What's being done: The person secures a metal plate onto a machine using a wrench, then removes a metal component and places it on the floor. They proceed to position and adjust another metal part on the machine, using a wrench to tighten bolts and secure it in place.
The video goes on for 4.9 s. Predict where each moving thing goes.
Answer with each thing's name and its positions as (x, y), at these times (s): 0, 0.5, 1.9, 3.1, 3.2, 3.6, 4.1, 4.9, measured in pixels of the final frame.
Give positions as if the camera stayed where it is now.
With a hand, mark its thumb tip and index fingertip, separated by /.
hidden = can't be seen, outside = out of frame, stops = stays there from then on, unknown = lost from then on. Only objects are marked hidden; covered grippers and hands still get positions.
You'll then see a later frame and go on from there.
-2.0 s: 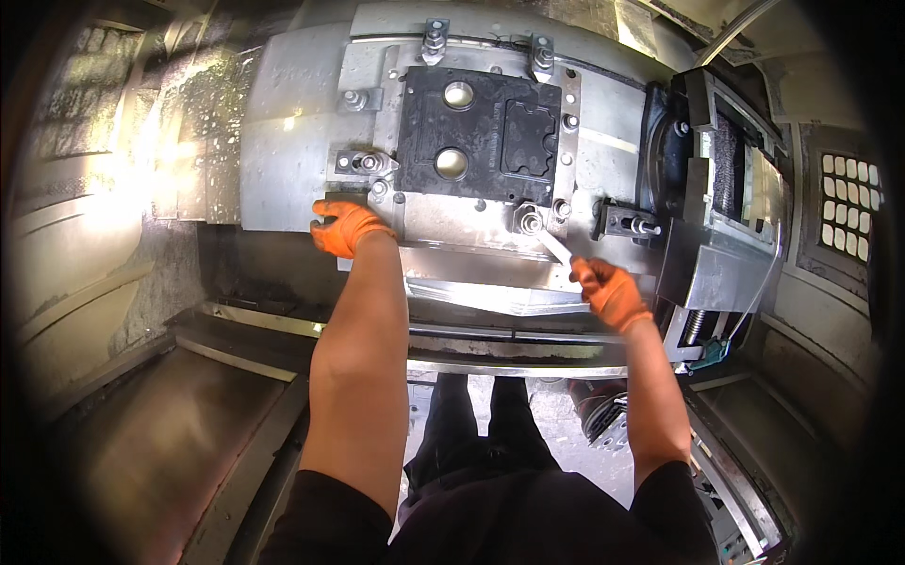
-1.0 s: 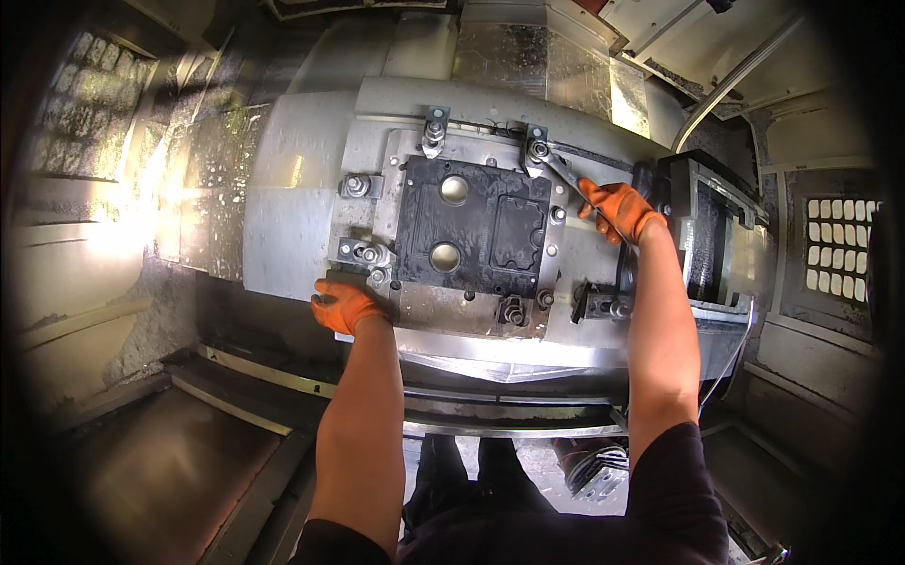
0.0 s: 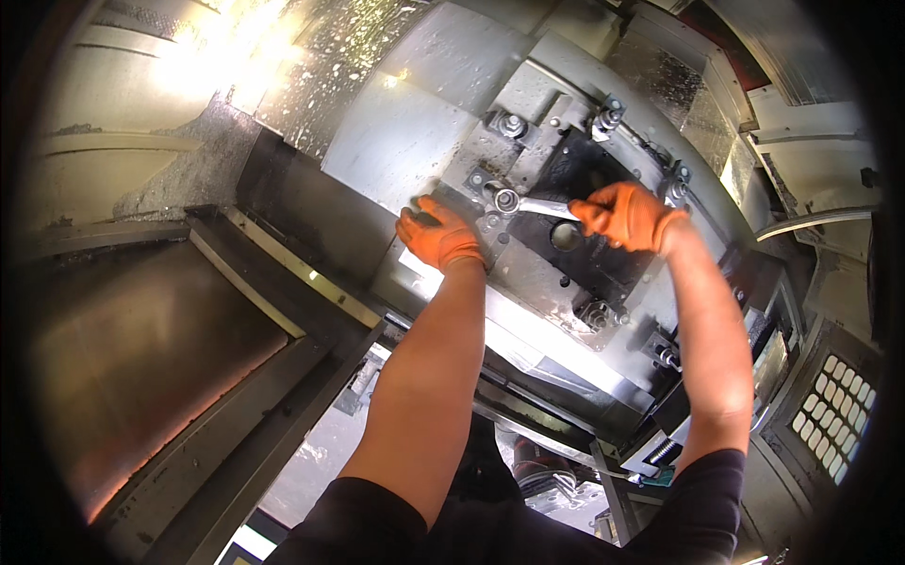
silver combination wrench: (563, 210) (551, 220) (584, 361) (633, 155) (632, 161) (593, 181) (690, 233) (674, 233)
right hand: (572, 210)/(580, 229) (561, 223)/(567, 241) (592, 371)/(563, 386) (645, 178)/(637, 181) (641, 172)/(631, 188) (595, 182)/(567, 196) (693, 247)/(671, 274) (674, 253)/(660, 270)

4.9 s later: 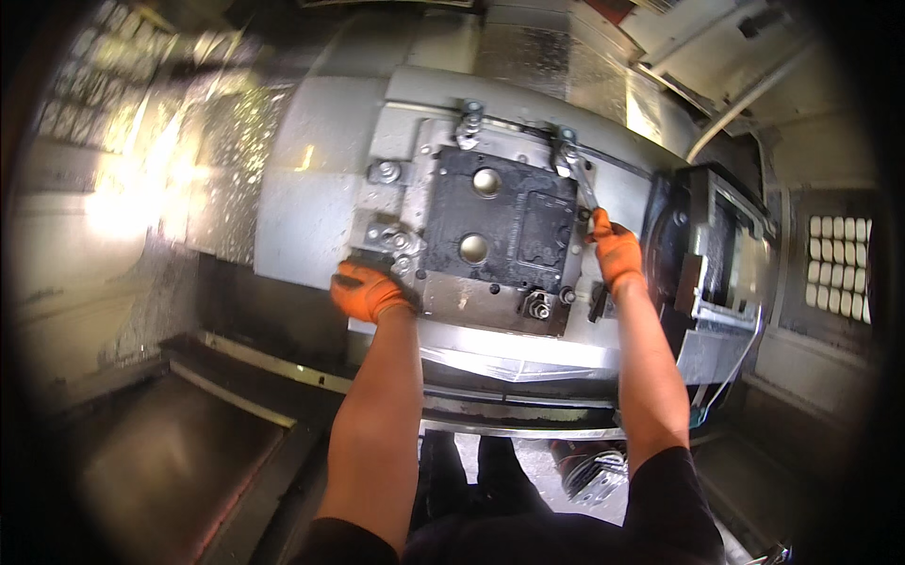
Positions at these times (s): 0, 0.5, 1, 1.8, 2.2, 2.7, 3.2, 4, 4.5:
silver combination wrench: (591, 198) (446, 239) (444, 243) (593, 397) (703, 381) (723, 373) stops
teal air blow gun: (689, 420) (689, 420) (689, 420) (689, 420) (689, 420) (698, 420) (706, 420) (689, 433) (714, 434)
left hand: (343, 264)/(343, 273) (351, 261)/(342, 273) (346, 260)/(342, 269) (322, 271)/(325, 281) (363, 421)/(339, 412) (368, 472)/(349, 463) (382, 487)/(365, 478) (361, 458)/(353, 449) (340, 450)/(330, 440)
right hand: (599, 215)/(595, 238) (488, 229)/(512, 228) (477, 232)/(504, 234) (556, 404)/(554, 390) (668, 361)/(672, 349) (683, 382)/(695, 370) (690, 408)/(689, 402) (672, 432)/(680, 416) (704, 424)/(706, 418)

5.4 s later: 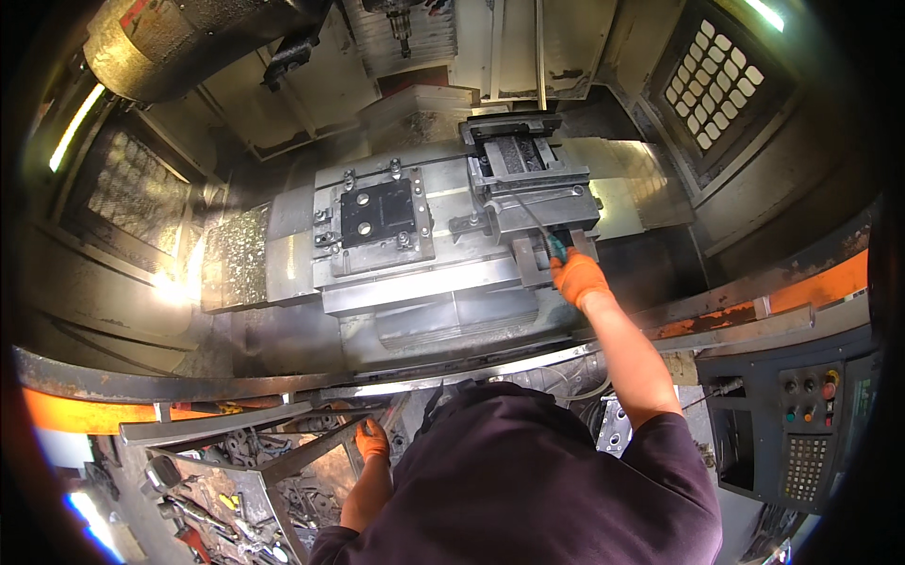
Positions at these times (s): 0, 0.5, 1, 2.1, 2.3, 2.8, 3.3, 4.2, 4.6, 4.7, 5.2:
teal air blow gun: (556, 249) (547, 246) (517, 197) (569, 185) (568, 179) (529, 176) (505, 184) (538, 244) (581, 238) (597, 236) (620, 238)
left hand: (369, 420)/(362, 422) (367, 433)/(361, 435) (367, 453)/(363, 456) (369, 439)/(363, 443) (370, 445)/(364, 449) (373, 458)/(368, 463) (369, 460)/(365, 466) (360, 427)/(356, 429) stops
right hand: (556, 260)/(569, 255) (543, 257)/(555, 252) (515, 207)/(524, 208) (563, 192)/(573, 196) (562, 186)/(570, 191) (522, 182)/(532, 189) (501, 191)/(509, 196) (532, 255)/(548, 250) (577, 247)/(591, 244) (590, 243)/(603, 244) (609, 243)/(621, 245)

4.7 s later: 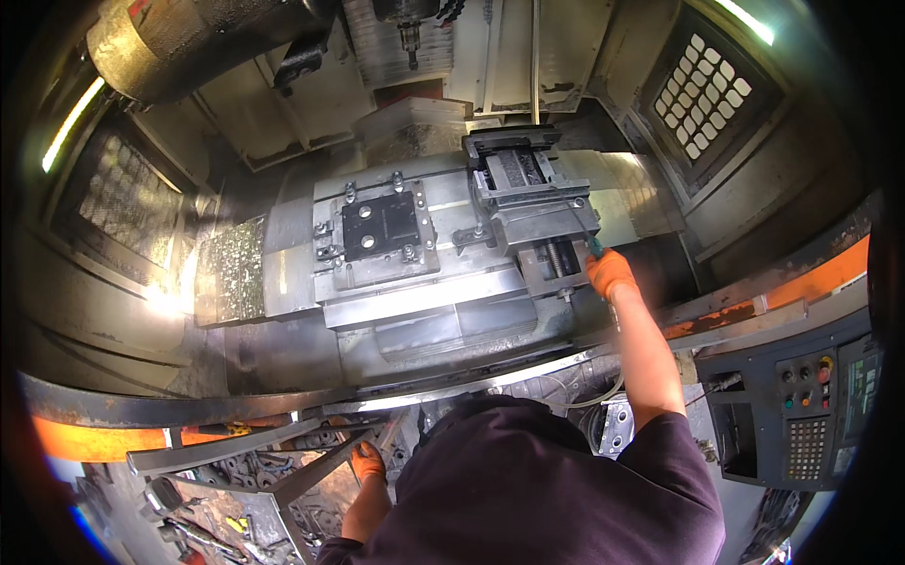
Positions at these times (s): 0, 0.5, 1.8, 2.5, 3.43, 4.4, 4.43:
teal air blow gun: (595, 247) (617, 249) (791, 300) hidden hidden hidden hidden
left hand: (363, 443)/(357, 446) (361, 442)/(355, 444) (394, 392)/(383, 390) (484, 231)/(483, 222) (485, 229)/(490, 216) (463, 164)/(477, 163) (463, 164)/(477, 163)
right hand: (589, 254)/(600, 254) (608, 253)/(618, 255) (632, 246)/(648, 238) (552, 187)/(562, 178) stops

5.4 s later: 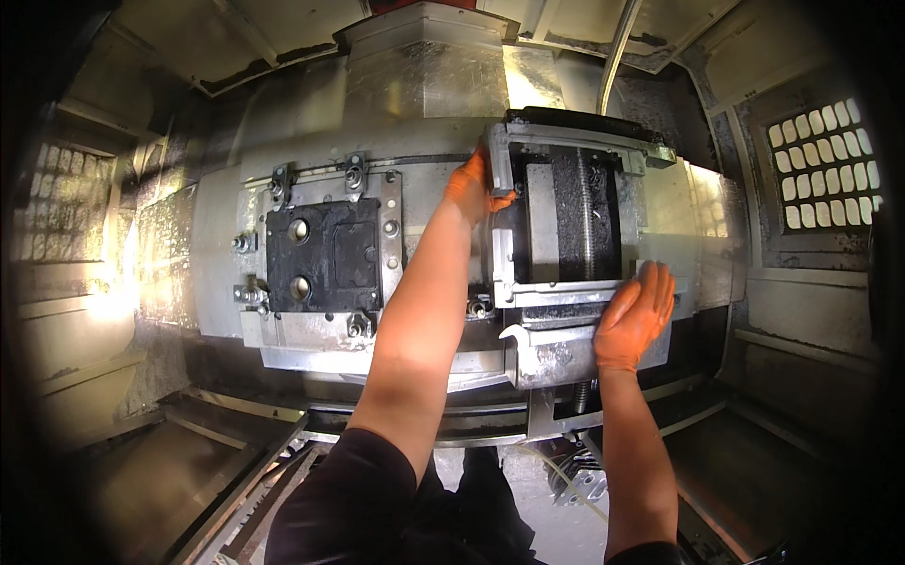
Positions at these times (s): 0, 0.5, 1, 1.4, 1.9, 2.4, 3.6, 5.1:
dark ribbed metal plate with two holes: hidden (393, 473) (393, 473) (393, 473) (392, 473) (391, 531) (611, 211) (553, 207)
left hand: (474, 137)/(499, 167) (374, 417)/(383, 405) (425, 514)/(420, 517) (426, 485)/(408, 481) (416, 479)/(403, 473) (397, 541)/(398, 533) (359, 472)/(361, 456) (486, 182)/(481, 201)
right hand: (634, 282)/(650, 266) (646, 224)/(659, 216) (434, 482)/(421, 469) (429, 469)/(420, 457) (430, 471)/(425, 454) (442, 510)/(446, 491) (644, 214)/(633, 199) (608, 197)/(609, 201)

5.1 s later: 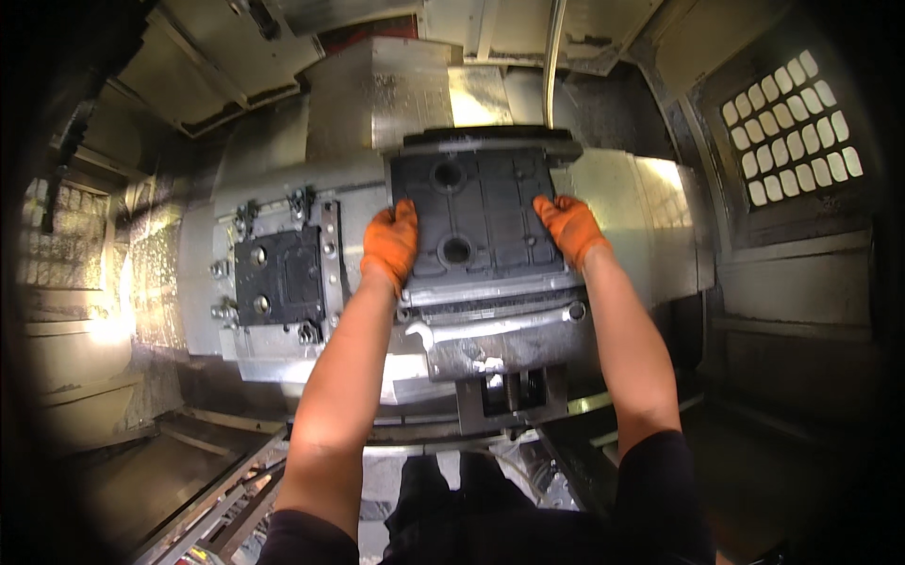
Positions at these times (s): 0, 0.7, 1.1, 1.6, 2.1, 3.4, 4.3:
dark ribbed metal plate with two holes: (475, 215) (479, 215) (475, 226) (475, 226) (475, 226) (484, 224) (510, 207)
left hand: (408, 198)/(411, 216) (375, 238)/(371, 226) (365, 457)/(364, 450) (366, 451)/(363, 444) (403, 428)/(398, 410) (476, 253)/(459, 228) (464, 218)/(444, 225)
right hand: (538, 200)/(547, 204) (562, 210)/(578, 196) (571, 276)/(558, 256) (553, 297)/(542, 277) (496, 371)/(495, 358) (606, 273)/(608, 263) (574, 210)/(576, 211)

